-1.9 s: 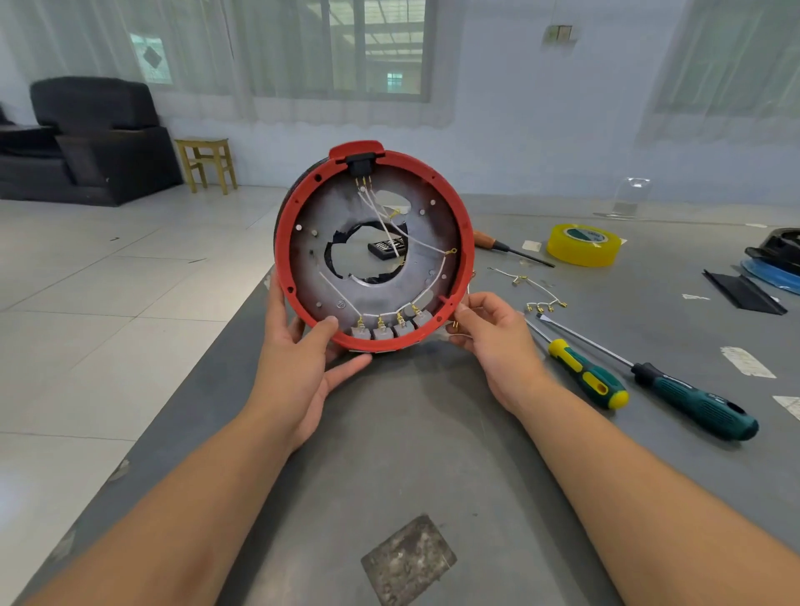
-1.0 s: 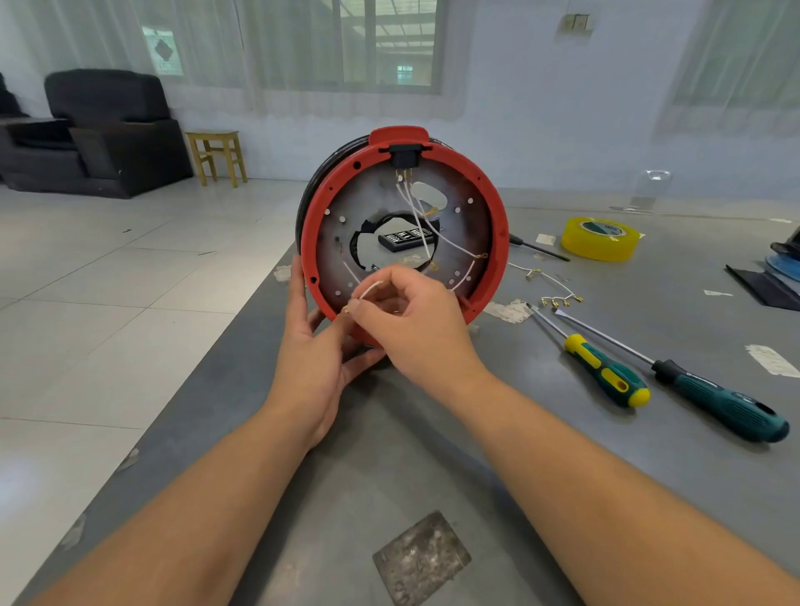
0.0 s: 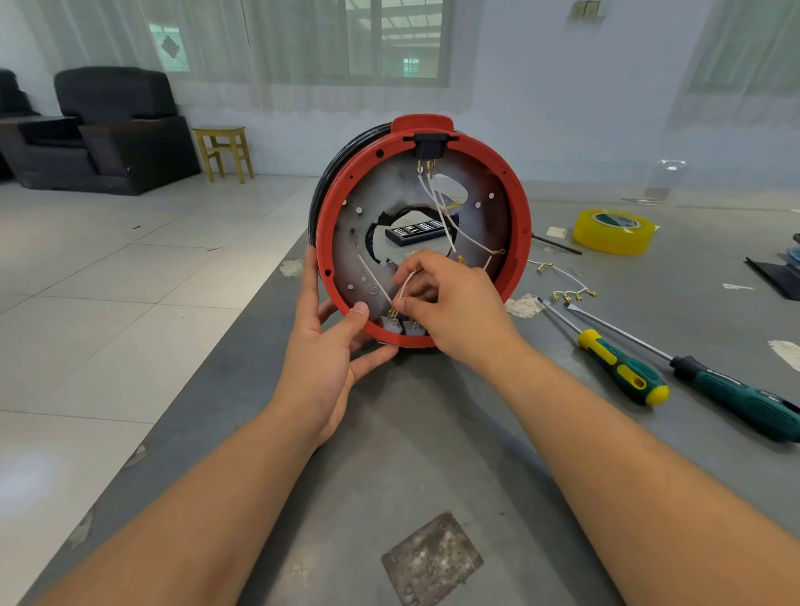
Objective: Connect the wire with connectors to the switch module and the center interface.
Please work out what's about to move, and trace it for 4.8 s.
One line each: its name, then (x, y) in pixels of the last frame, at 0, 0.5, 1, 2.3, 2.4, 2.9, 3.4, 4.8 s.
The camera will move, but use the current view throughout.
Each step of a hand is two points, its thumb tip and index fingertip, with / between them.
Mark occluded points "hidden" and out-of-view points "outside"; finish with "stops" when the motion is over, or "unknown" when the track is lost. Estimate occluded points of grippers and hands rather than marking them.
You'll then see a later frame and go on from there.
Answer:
round red and black appliance housing: (420, 232) (420, 232) (421, 234) (405, 242) (405, 245) (391, 308) (391, 312) (385, 308)
short white wire with brass connectors: (405, 285) (399, 289) (385, 293) stops
white wire with ring terminal: hidden hidden hidden hidden hidden (496, 271) (496, 271) (364, 292)
left hand: (367, 307)/(320, 244) (367, 308)/(321, 246) (367, 309)/(319, 248) (358, 287)/(303, 241) (357, 286)/(308, 243) (338, 303)/(329, 332) (396, 315)/(390, 296) (395, 293)/(407, 311)
right hand: (397, 302)/(398, 284) (394, 307)/(394, 296) (395, 309)/(393, 286) (441, 333)/(442, 303) (440, 332)/(443, 303) (434, 340)/(429, 320) (507, 294)/(505, 285) (432, 312)/(433, 317)

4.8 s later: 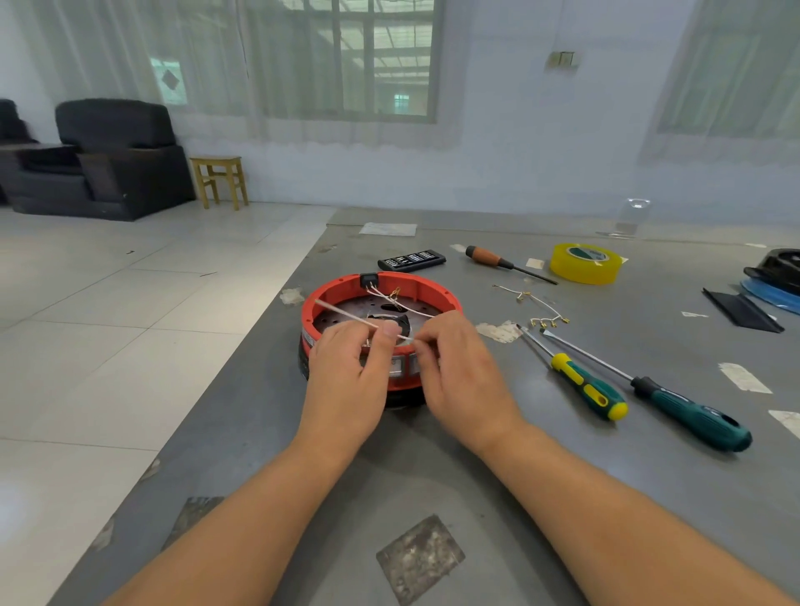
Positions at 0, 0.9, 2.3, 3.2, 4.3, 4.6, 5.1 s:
round red and black appliance housing: (380, 335) (377, 336) (414, 283) (438, 282) (434, 280) (438, 281) (423, 280)
white wire with ring terminal: (362, 321) (394, 304) (444, 302) (437, 307) (432, 310) (436, 312) (402, 299)
left hand: (389, 321)/(399, 337) (390, 342)/(387, 338) (412, 378)/(368, 358) (418, 373)/(375, 351) (418, 379)/(374, 353) (418, 380)/(376, 353) (402, 378)/(366, 349)
right hand: (421, 338)/(421, 343) (413, 327)/(412, 326) (435, 333)/(437, 329) (430, 351)/(428, 339) (427, 353)/(437, 356) (427, 355)/(437, 363) (446, 360)/(457, 330)

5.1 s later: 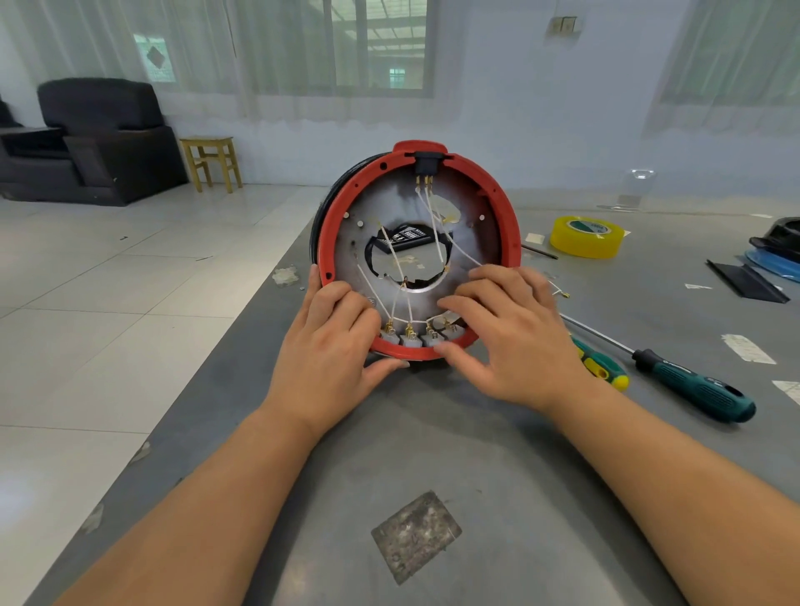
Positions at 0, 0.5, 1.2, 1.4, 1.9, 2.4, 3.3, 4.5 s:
round red and black appliance housing: (416, 254) (396, 254) (402, 261) (405, 278) (396, 320) (393, 316) (383, 306) (383, 316)
short white wire with brass connectors: hidden (513, 266) (513, 266) (513, 266) (513, 266) (505, 268) (497, 270) (435, 319)
left hand: (397, 355)/(359, 327) (395, 358)/(376, 316) (398, 353)/(369, 336) (406, 355)/(380, 339) (401, 350)/(386, 338) (434, 344)/(426, 332) (425, 334)/(419, 322) (411, 335)/(408, 340)
right hand: (442, 336)/(453, 305) (446, 333)/(457, 315) (427, 341)/(435, 331) (429, 339)/(438, 328) (425, 340)/(427, 335) (502, 259)/(495, 262) (515, 269)/(516, 265) (435, 321)/(424, 307)

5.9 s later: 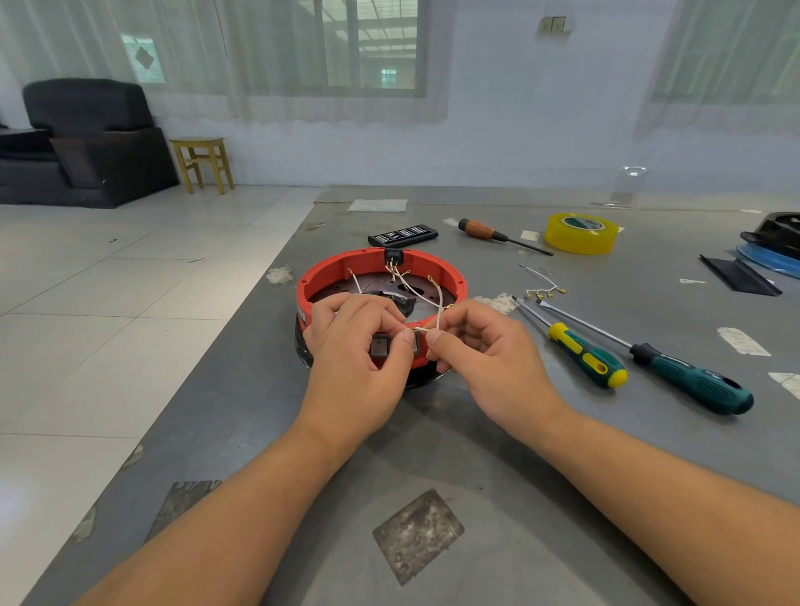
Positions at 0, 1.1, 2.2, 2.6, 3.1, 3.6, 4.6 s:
round red and black appliance housing: (381, 312) (382, 313) (382, 252) (405, 251) (433, 256) stops
short white wire with brass connectors: (439, 310) (460, 311) (455, 319) (466, 299) (431, 310) (432, 312) (429, 317)
left hand: (404, 331)/(403, 339) (399, 343)/(388, 322) (392, 369)/(378, 341) (397, 366)/(382, 350) (407, 362)/(392, 355) (412, 360)/(390, 357) (406, 367)/(388, 357)
right hand: (428, 335)/(427, 335) (437, 322)/(435, 328) (445, 330)/(446, 336) (452, 312)/(449, 320) (423, 322)/(427, 334) (425, 328)/(427, 336) (421, 328)/(422, 339)

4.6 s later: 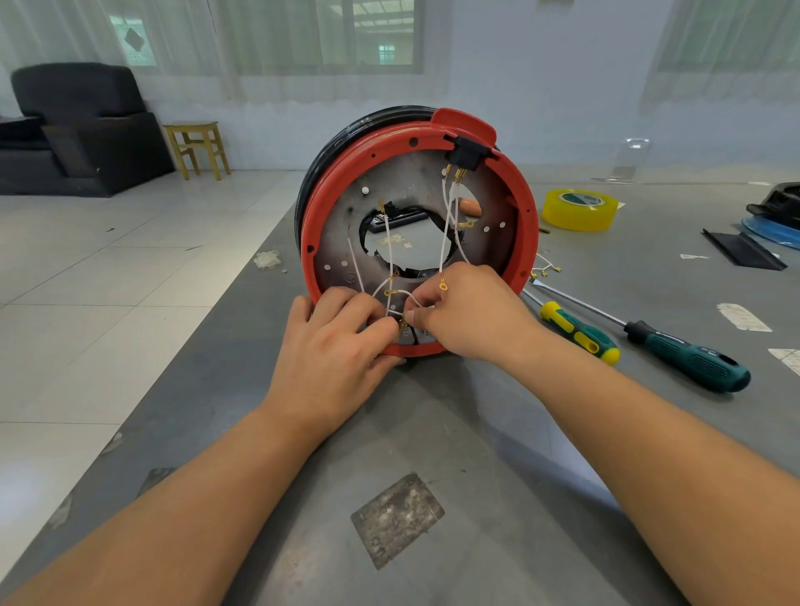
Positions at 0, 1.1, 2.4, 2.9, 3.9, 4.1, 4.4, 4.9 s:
round red and black appliance housing: (416, 234) (417, 230) (415, 231) (414, 230) (409, 230) (409, 229) (402, 231) (393, 230)
short white wire with brass connectors: (411, 297) (414, 291) (409, 290) (405, 288) (404, 289) (407, 289) (397, 289) (397, 289)
left hand: (391, 349)/(371, 339) (401, 346)/(410, 328) (404, 349)/(384, 325) (403, 338)/(372, 325) (412, 337)/(371, 326) (410, 340)/(374, 323) (407, 341)/(386, 307) (405, 343)/(381, 310)
right hand: (406, 309)/(406, 321) (432, 306)/(437, 315) (419, 307)/(423, 320) (415, 303)/(415, 315) (417, 307)/(414, 314) (419, 308)/(420, 317) (441, 319)/(429, 304) (437, 329)/(424, 310)

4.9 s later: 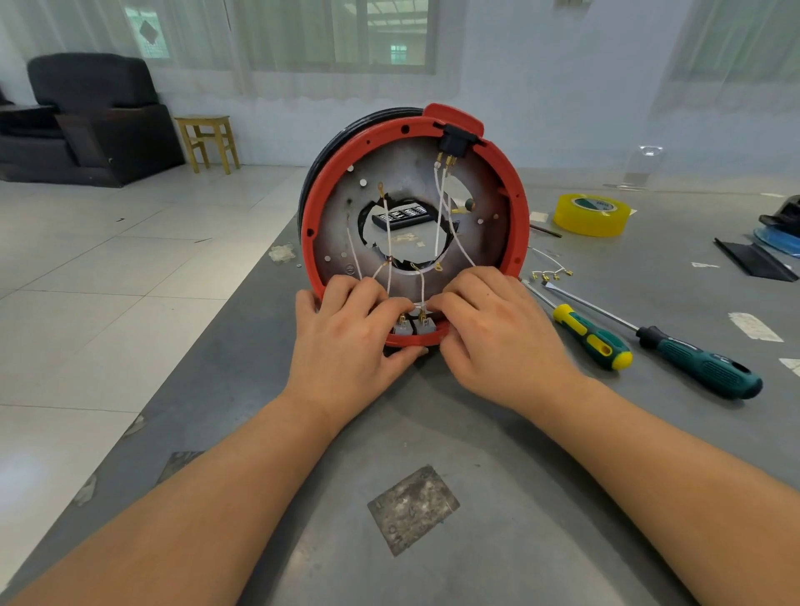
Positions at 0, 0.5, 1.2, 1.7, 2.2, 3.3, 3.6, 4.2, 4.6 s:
round red and black appliance housing: (414, 227) (406, 224) (406, 301) (411, 294) (407, 287) (409, 289) (401, 292) stops
white wire with several brass connectors: (551, 269) (551, 269) (551, 269) (551, 269) (550, 264) (485, 263) (452, 282) (437, 282) (437, 282)
left hand: (421, 339)/(397, 306) (387, 350)/(380, 297) (418, 331)/(391, 317) (455, 331)/(437, 310) (447, 324)/(437, 298) (417, 296)/(420, 267) (398, 295)/(406, 299) (409, 297)/(412, 298) (406, 292)/(407, 299)
right hand: (453, 326)/(440, 307) (438, 333)/(439, 304) (459, 317)/(448, 299) (498, 269)/(485, 263) (558, 252)/(565, 251) (455, 268)/(467, 261) (433, 284)/(439, 276) (439, 296)/(432, 293) (436, 297)/(437, 311)

